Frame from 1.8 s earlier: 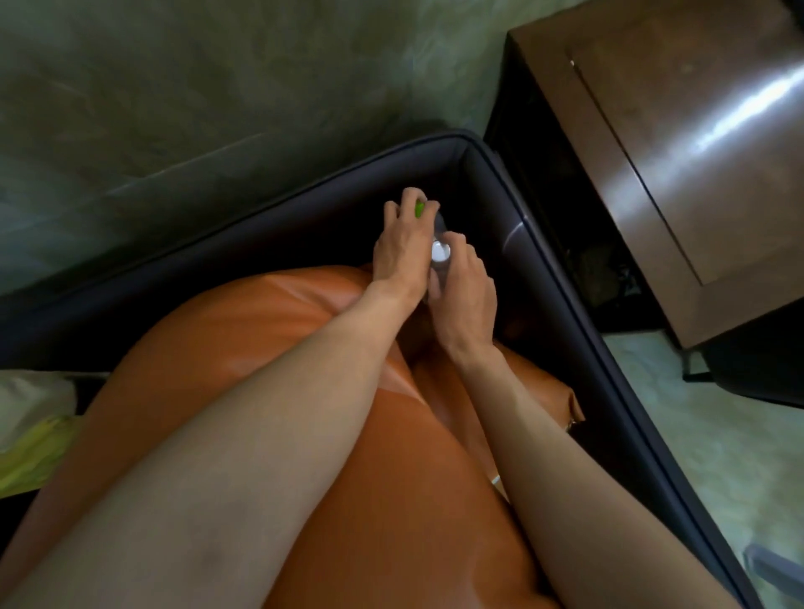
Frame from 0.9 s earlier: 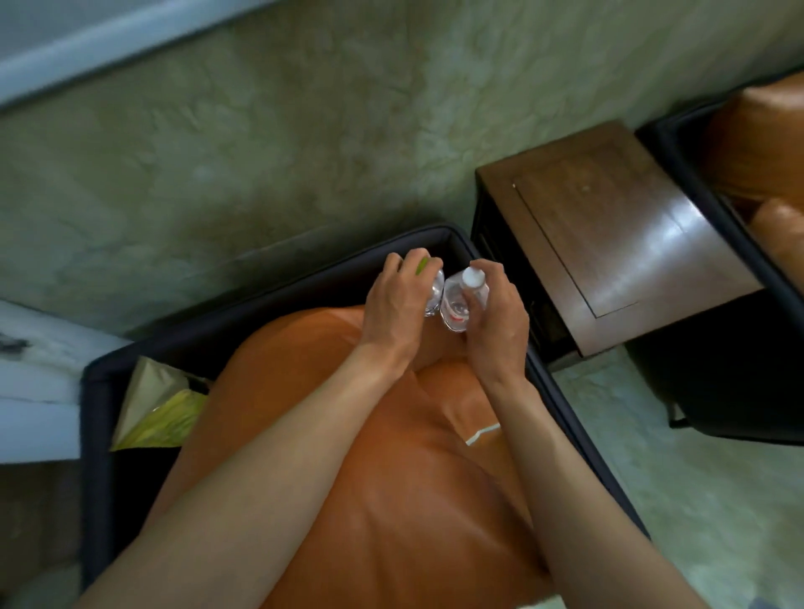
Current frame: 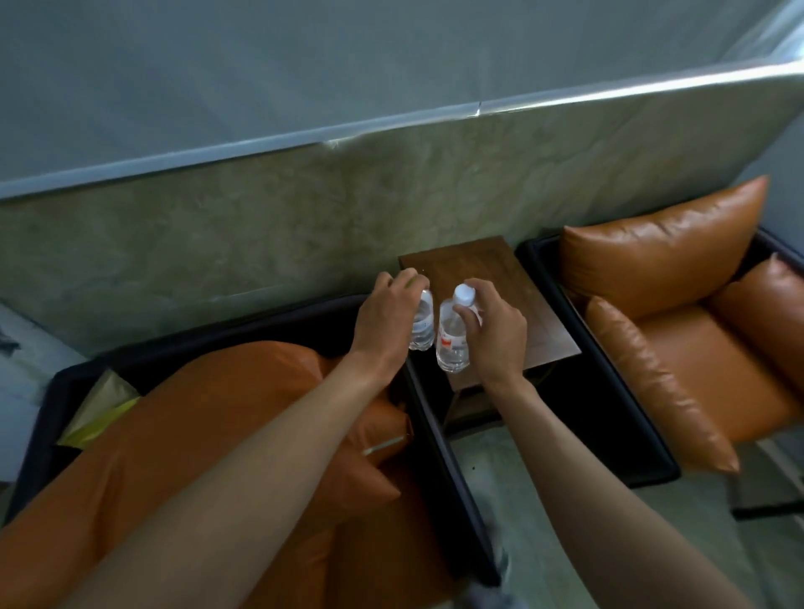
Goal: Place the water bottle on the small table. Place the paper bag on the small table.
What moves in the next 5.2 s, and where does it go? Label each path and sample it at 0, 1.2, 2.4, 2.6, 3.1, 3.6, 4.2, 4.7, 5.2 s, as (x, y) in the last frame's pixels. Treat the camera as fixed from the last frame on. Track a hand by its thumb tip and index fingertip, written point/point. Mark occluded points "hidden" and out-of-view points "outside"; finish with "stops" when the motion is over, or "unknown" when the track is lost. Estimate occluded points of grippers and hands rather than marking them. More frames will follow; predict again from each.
clear water bottle with green cap: (422, 319) (454, 228) stops
clear water bottle with white cap: (455, 331) (465, 224) (473, 223) stops
brown paper bag: (100, 401) (100, 401) (100, 401) (100, 401) (100, 401) (100, 401) (100, 401) (110, 397) (78, 392)
yellow snack bag: (100, 426) (100, 426) (100, 426) (100, 426) (100, 426) (100, 426) (100, 426) (119, 407) (70, 421)
left hand: (407, 301)/(422, 282) (452, 205)/(456, 195) (428, 247)/(426, 208) (382, 287)/(378, 236) (109, 466)/(67, 400) outside outside (72, 417)/(84, 410) (30, 408)/(48, 394)
right hand: (459, 306)/(466, 287) (471, 199)/(472, 186) (449, 233)/(445, 215) (410, 256)/(405, 247) (131, 468)/(144, 413) outside (39, 428)/(38, 412) (100, 434)/(97, 417) (74, 413)/(71, 403)

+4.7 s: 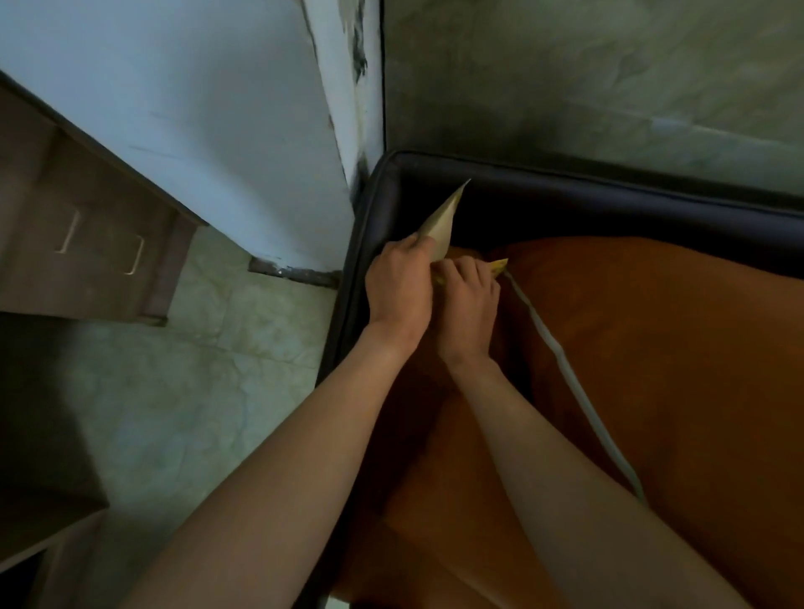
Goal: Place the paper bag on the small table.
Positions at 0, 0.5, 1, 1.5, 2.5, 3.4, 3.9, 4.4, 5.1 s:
brown paper bag: (436, 232) (447, 224) outside hidden hidden outside outside outside outside
yellow snack bag: (477, 271) (450, 285) hidden hidden hidden outside outside outside outside
left hand: (418, 258)/(426, 249) (428, 244)/(446, 224) unknown
right hand: (432, 294)/(435, 268) (451, 269)/(452, 248) unknown

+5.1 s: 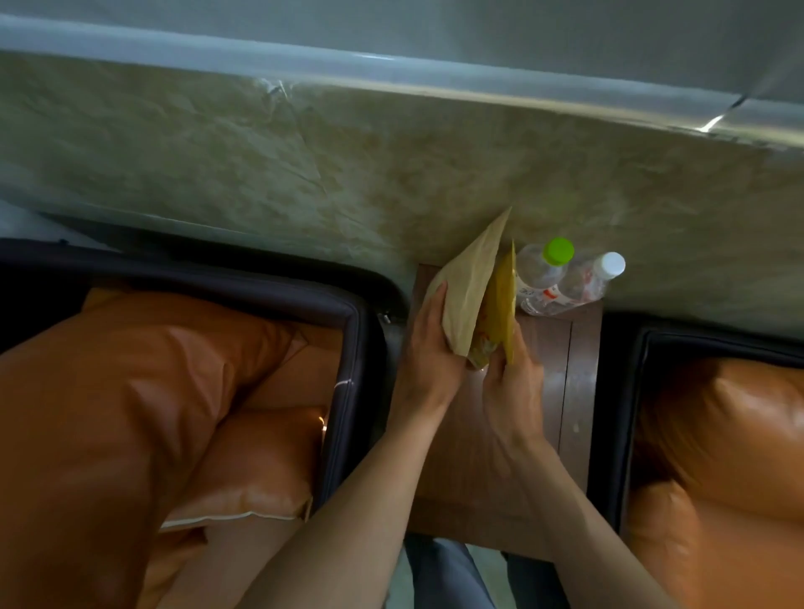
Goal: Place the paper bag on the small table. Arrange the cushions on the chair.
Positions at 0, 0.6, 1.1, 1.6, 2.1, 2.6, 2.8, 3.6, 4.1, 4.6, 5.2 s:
brown paper bag: (466, 283) (450, 281) (458, 284) (440, 279) (438, 278) (437, 279) (439, 287) (439, 287) (439, 287) (439, 287) hidden
yellow snack bag: (499, 305) (485, 295) (492, 304) (484, 301) (490, 300) (488, 300) (492, 305) (492, 305) (492, 305) (492, 305) hidden
left hand: (481, 319)/(444, 277) (458, 322)/(427, 280) (466, 326)/(433, 283) (444, 326)/(417, 287) (439, 334)/(409, 291) (436, 345)/(405, 294) (431, 363)/(405, 306) outside outside outside outside
right hand: (494, 343)/(502, 303) (474, 330)/(499, 283) (490, 336)/(503, 290) (483, 332)/(498, 293) (467, 344)/(480, 331) (458, 379)/(493, 338) (454, 389)/(510, 344) outside outside outside outside

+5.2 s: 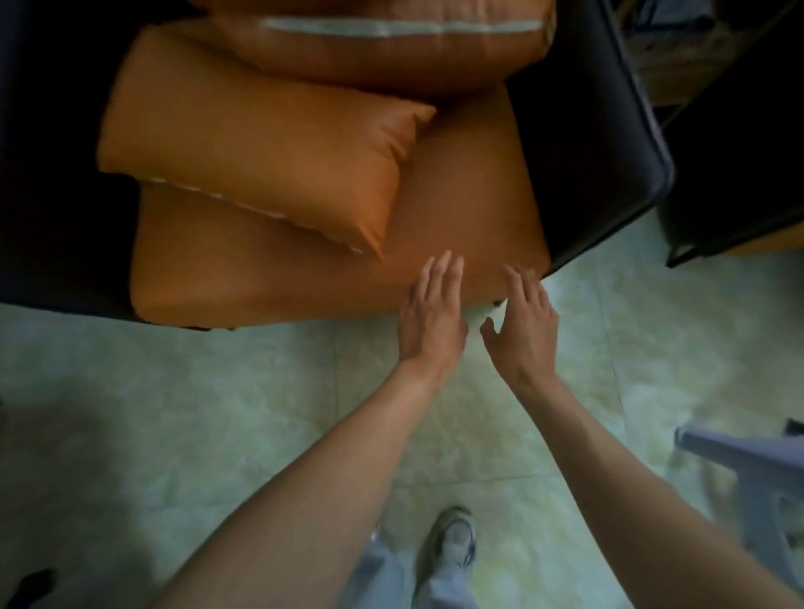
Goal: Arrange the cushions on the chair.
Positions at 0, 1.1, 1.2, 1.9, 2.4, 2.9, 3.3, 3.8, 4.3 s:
orange seat cushion: (377, 239) (390, 225) (389, 221) (365, 228) (358, 234) (358, 233) (360, 225) (347, 220) (337, 213)
left hand: (458, 318)/(456, 255) (469, 270)/(472, 250) (474, 264)/(473, 247) (438, 275)/(449, 253) (277, 314)/(262, 283) (232, 299)/(204, 270) (256, 305)/(207, 265) (248, 301)/(198, 259) (231, 292)/(179, 247)
right hand: (489, 321)/(508, 266) (467, 275)/(487, 236) (466, 270)/(488, 229) (439, 276)/(463, 241) (301, 309)/(282, 278) (261, 304)/(227, 268) (269, 303)/(229, 264) (261, 297)/(218, 261) (234, 289)/(200, 250)

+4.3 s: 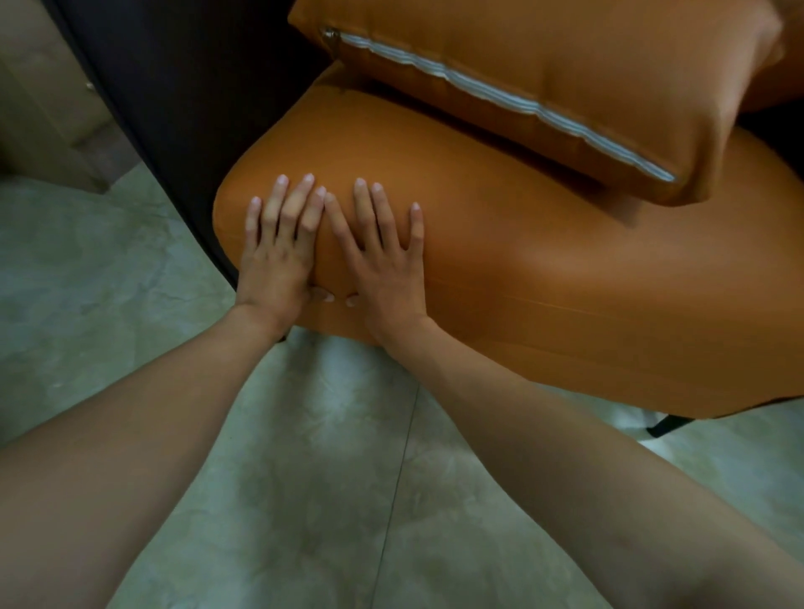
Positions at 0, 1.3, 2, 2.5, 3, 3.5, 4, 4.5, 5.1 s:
orange seat cushion: (521, 239) (505, 220) (524, 221) (522, 220) (522, 223) (507, 221) (512, 228) (503, 222) (492, 221)
left hand: (327, 296)/(311, 184) (545, 349)/(605, 234) (568, 351)/(663, 274) (572, 351)/(663, 272) (474, 340)/(526, 237) (452, 323)/(469, 223) (517, 364)/(585, 266) (536, 350)/(604, 262) (603, 356)/(637, 239)
right hand: (340, 287)/(341, 196) (598, 357)/(699, 274) (607, 360)/(720, 284) (606, 359)/(716, 280) (547, 375)/(603, 279) (497, 335)/(533, 250) (593, 356)/(658, 272) (635, 360)/(677, 278) (735, 333)/(713, 304)

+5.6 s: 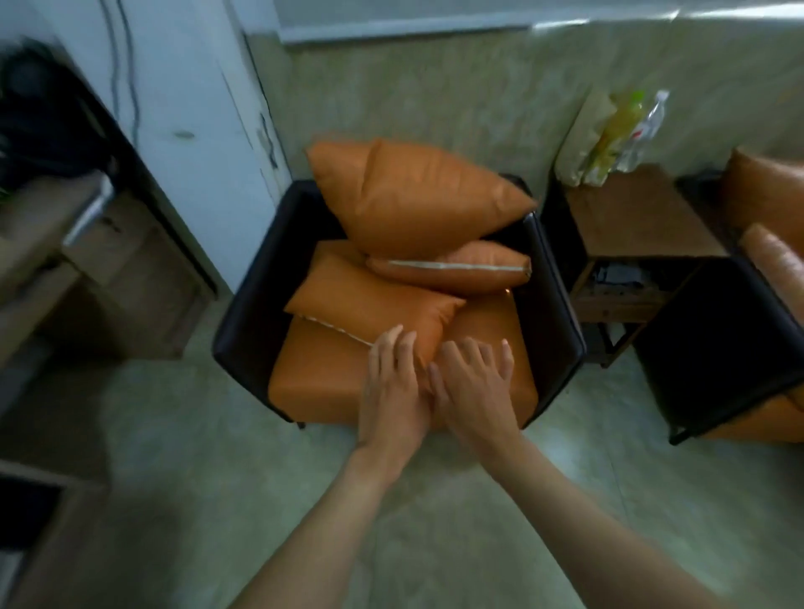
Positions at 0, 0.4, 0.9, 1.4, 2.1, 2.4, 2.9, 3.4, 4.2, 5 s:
large orange back cushion: (415, 197) (415, 197) (415, 197) (415, 197) (438, 197) (444, 191) (414, 197) (400, 197) (318, 201) (332, 196)
left hand: (423, 373)/(408, 337) (432, 322)/(406, 246) (381, 253)/(346, 210) (375, 194)/(362, 117) (388, 160)/(381, 109) (382, 158)/(373, 102) (312, 158)/(304, 130) (327, 170)/(316, 120) (330, 192)/(320, 131) (388, 149)/(398, 146)
right hand: (437, 364)/(441, 361) (471, 273)/(469, 271) (384, 219)/(390, 208) (377, 198)/(402, 127) (376, 168)/(405, 116) (400, 168)/(424, 108) (326, 157)/(340, 107) (316, 163)/(334, 108) (319, 169)/(323, 109) (375, 143)/(406, 128)

